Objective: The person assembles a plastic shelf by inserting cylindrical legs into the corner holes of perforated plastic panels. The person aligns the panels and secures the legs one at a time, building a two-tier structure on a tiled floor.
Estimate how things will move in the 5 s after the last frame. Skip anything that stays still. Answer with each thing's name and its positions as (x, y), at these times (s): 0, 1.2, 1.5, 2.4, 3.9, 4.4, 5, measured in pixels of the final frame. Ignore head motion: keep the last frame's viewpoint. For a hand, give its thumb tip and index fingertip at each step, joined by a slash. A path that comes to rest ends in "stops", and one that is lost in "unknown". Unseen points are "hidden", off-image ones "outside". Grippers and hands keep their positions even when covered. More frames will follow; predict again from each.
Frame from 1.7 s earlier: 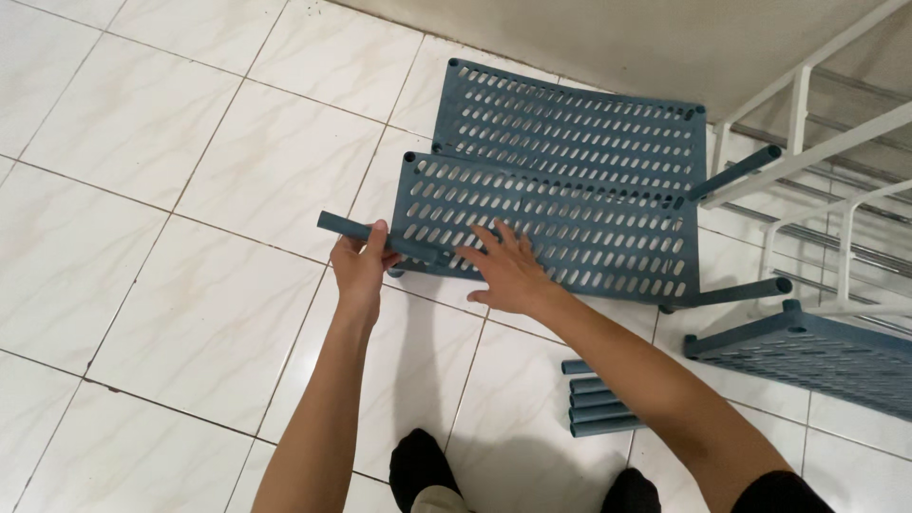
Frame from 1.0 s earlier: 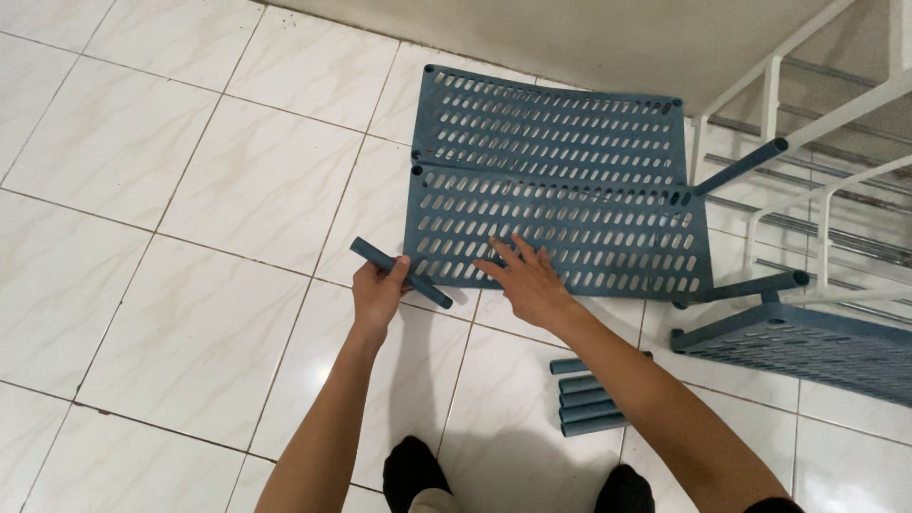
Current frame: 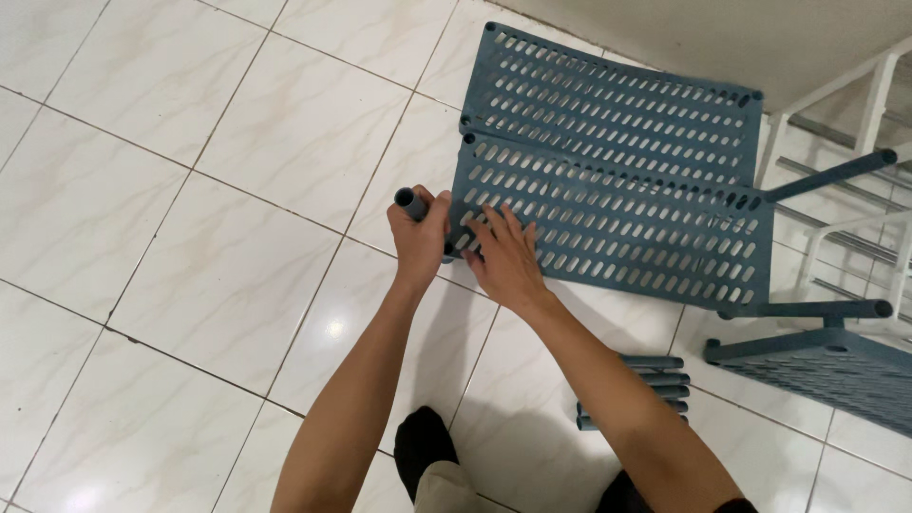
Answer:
blue plastic tube leg: (426, 222) (465, 99) (470, 104) (475, 100) (486, 119) stops
blue plastic tube leg: (638, 362) (638, 362) (638, 362) (638, 362) (638, 362) (633, 370) (638, 309)
left hand: (446, 193)/(435, 220) (494, 99)/(477, 126) (496, 111)/(474, 134) (504, 110)/(473, 124) (601, 307)/(608, 293) (588, 372)/(588, 351) (610, 296)/(604, 272)
right hand: (467, 255)/(471, 223) (471, 182)/(481, 150) (469, 183)/(482, 149) (478, 179)/(479, 155) (642, 350)/(627, 332) (658, 373)/(645, 360) (623, 333)/(629, 320)

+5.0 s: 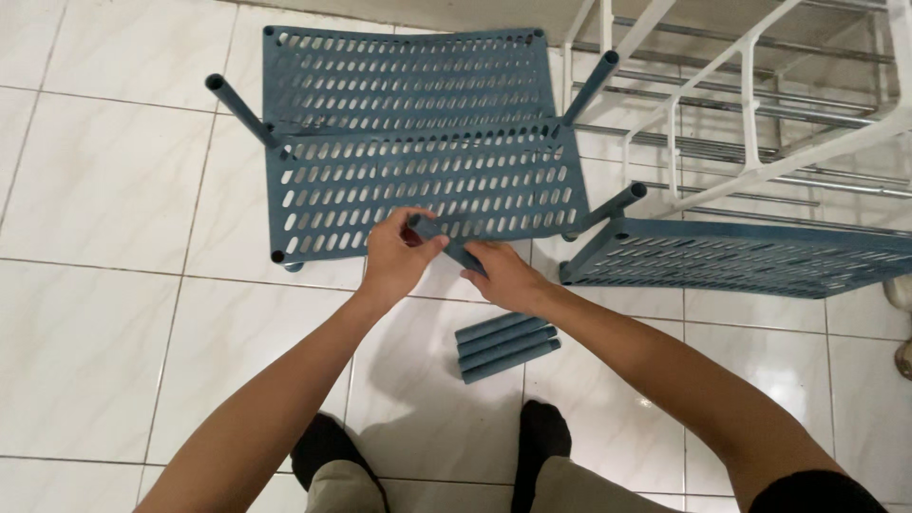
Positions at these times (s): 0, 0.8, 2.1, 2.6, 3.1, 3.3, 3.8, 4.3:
blue plastic tube leg: (449, 247) (254, 240) (273, 233) (284, 233) (277, 234) (281, 233) stops
left hand: (439, 244)/(429, 224) (255, 200)/(261, 240) (297, 220)/(298, 219) (296, 217)/(285, 236) (292, 215)/(283, 225) (300, 204)/(302, 227) (290, 198)/(282, 237) (301, 202)/(289, 228)
right hand: (465, 274)/(469, 261) (340, 267)/(316, 238) (344, 261)/(318, 243) (340, 260)/(320, 246) (342, 258)/(321, 245) (337, 262)/(323, 247) (334, 256)/(329, 245) (331, 254)/(328, 243)

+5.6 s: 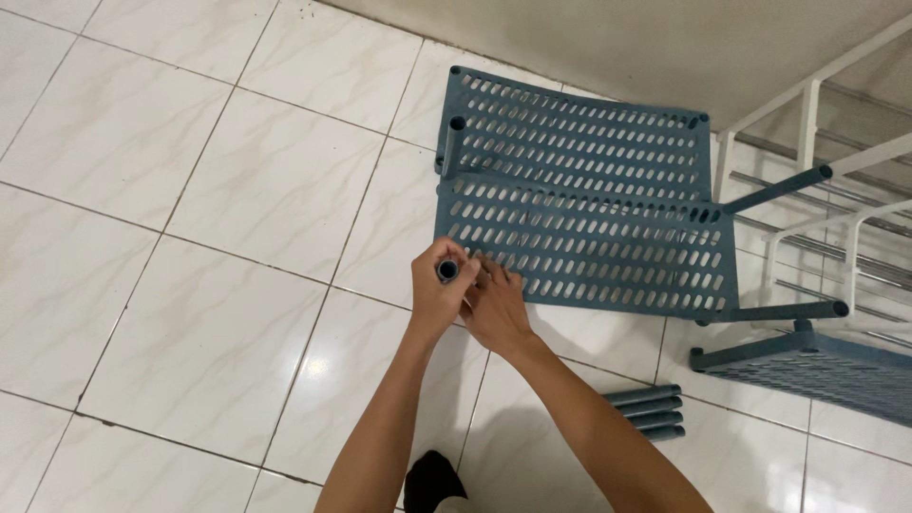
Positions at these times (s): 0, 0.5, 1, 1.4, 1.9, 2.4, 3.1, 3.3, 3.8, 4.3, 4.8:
blue plastic tube leg: (447, 272) (424, 304) stops
blue perforated shelf panel: (577, 138) (577, 138) (571, 141) (557, 121) (541, 79) (626, 117) (661, 207) (652, 220) (653, 222) (656, 227) (641, 229)
left hand: (475, 260)/(464, 266) (417, 166)/(415, 160) (434, 154)/(423, 155) (412, 94)/(413, 107) (325, 61)/(340, 79) (517, 183)/(507, 120) (652, 312)/(634, 246) (631, 329)/(641, 250) (634, 300)/(682, 269) (631, 297)/(673, 271) (659, 329)/(684, 265)
right hand: (460, 302)/(461, 275) (485, 215)/(492, 184) (519, 194)/(524, 181) (550, 187)/(569, 150) (601, 142)/(578, 109) (665, 191)/(649, 151) (715, 285)/(695, 253) (705, 299)/(687, 271) (721, 317)/(701, 281) (709, 311)/(689, 277) (695, 310)/(678, 281)

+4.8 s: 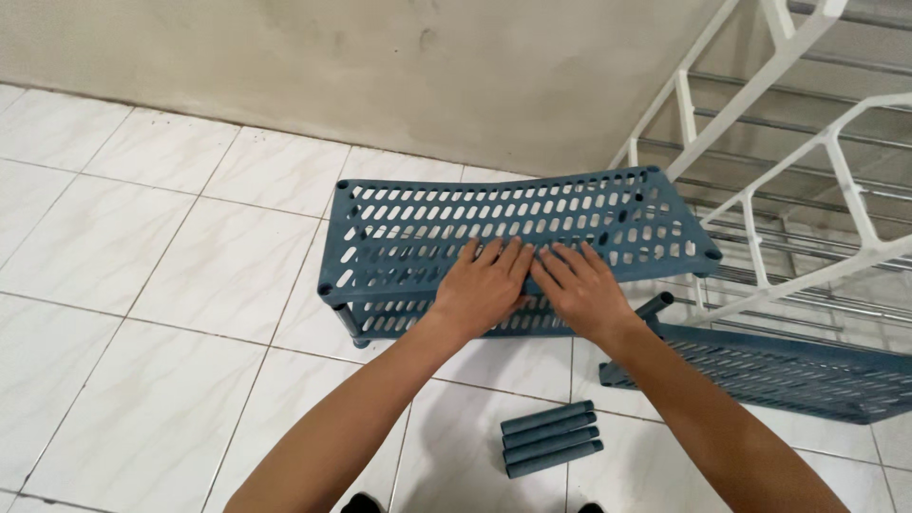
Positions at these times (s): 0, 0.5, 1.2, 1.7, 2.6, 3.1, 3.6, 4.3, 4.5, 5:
blue perforated shelf panel: (513, 235) (498, 245) (474, 245) (473, 235) (457, 221) (454, 220) (452, 221) (444, 218) stops
left hand: (523, 301)/(527, 247) (512, 302)/(516, 254) (492, 300)/(500, 257) (487, 290)/(498, 252) (602, 282)/(622, 254) (597, 284)/(619, 260) (586, 283)/(613, 262) stops
right hand: (555, 287)/(534, 264) (682, 240)/(696, 223) (667, 247)/(638, 254) (647, 251)/(623, 259) (631, 248)/(606, 262) (633, 255)/(602, 258) (625, 263)/(600, 263) (626, 264)/(603, 266) (623, 264)/(595, 263) (620, 270)/(600, 270)

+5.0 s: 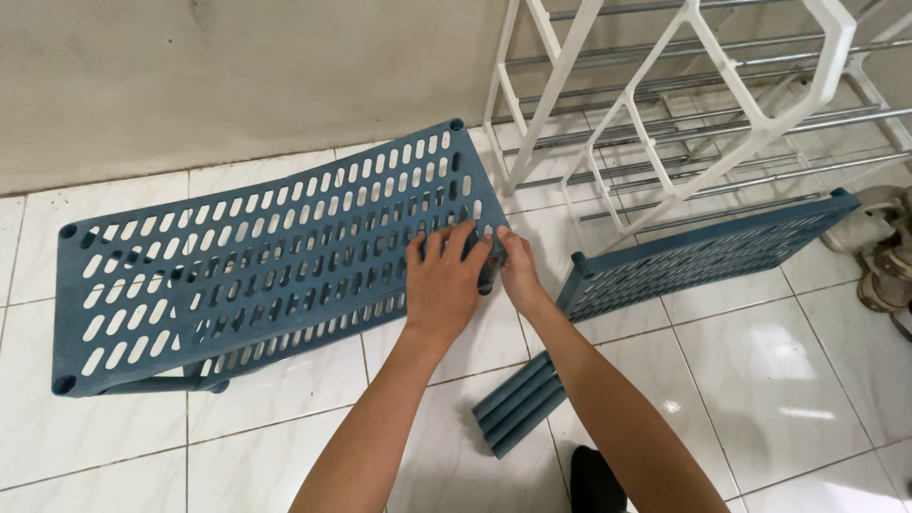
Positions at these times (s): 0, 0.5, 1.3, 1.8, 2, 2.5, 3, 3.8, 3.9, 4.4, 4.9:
blue perforated shelf panel: (282, 259) (287, 264) (281, 300) (267, 299) (269, 297) (281, 298) (266, 301) (259, 305) (259, 307) (252, 312) (249, 308)
left hand: (469, 269)/(487, 238) (472, 283)/(487, 251) (463, 259)/(458, 253) (461, 182)/(451, 187) (464, 182)/(450, 194) (465, 185)/(446, 198) (457, 187)/(439, 204) (442, 177)/(435, 205) (442, 181)/(430, 205) (444, 181)/(428, 209) (429, 183)/(416, 209)
right hand: (506, 231)/(488, 237) (509, 222)/(485, 230) (505, 171)/(496, 173) (490, 168)/(451, 186) (478, 172)/(435, 193) (471, 178)/(429, 198) (469, 181)/(425, 201) (452, 190)/(425, 202) (451, 193)/(428, 205) (459, 194)/(445, 212) (442, 165)/(434, 197)

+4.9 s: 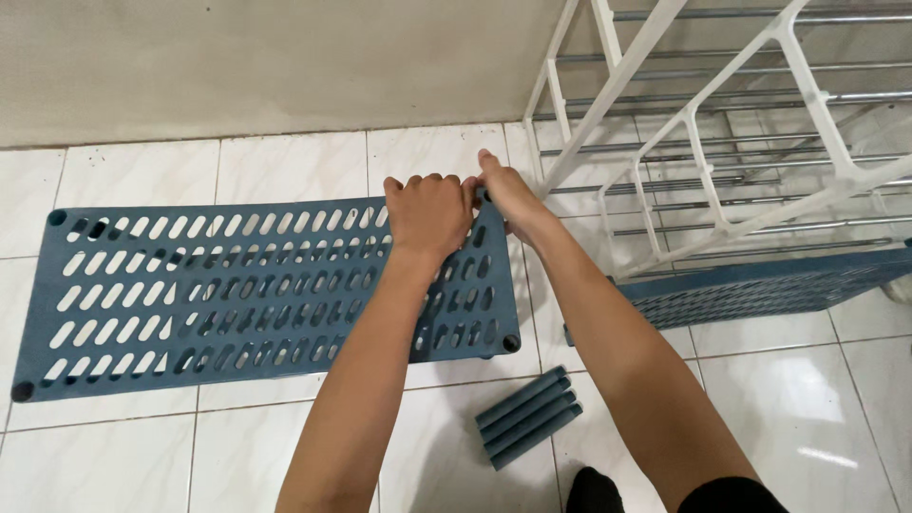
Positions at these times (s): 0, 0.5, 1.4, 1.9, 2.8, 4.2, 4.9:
blue plastic tube leg: hidden hidden (130, 408) (163, 425) (259, 422) (261, 380) (258, 382)
blue perforated shelf panel: (274, 291) (264, 304) (306, 296) (326, 283) (409, 271) (408, 248) (410, 247)
blue perforated panel with attached legs: (325, 309) (325, 309) (354, 330) (372, 315) (418, 313) (404, 309) (404, 309)
left hand: (470, 180)/(453, 205) (461, 189)/(441, 207) (438, 324)/(426, 274) (457, 346)/(436, 282) (474, 320)/(475, 266) (187, 377)/(255, 353) (227, 362)/(278, 365)
right hand: (484, 161)/(471, 192) (483, 179)/(484, 212) (486, 379)/(441, 295) (521, 313)/(461, 273) (548, 304)/(520, 246) (299, 386)/(224, 331) (280, 367)/(199, 346)

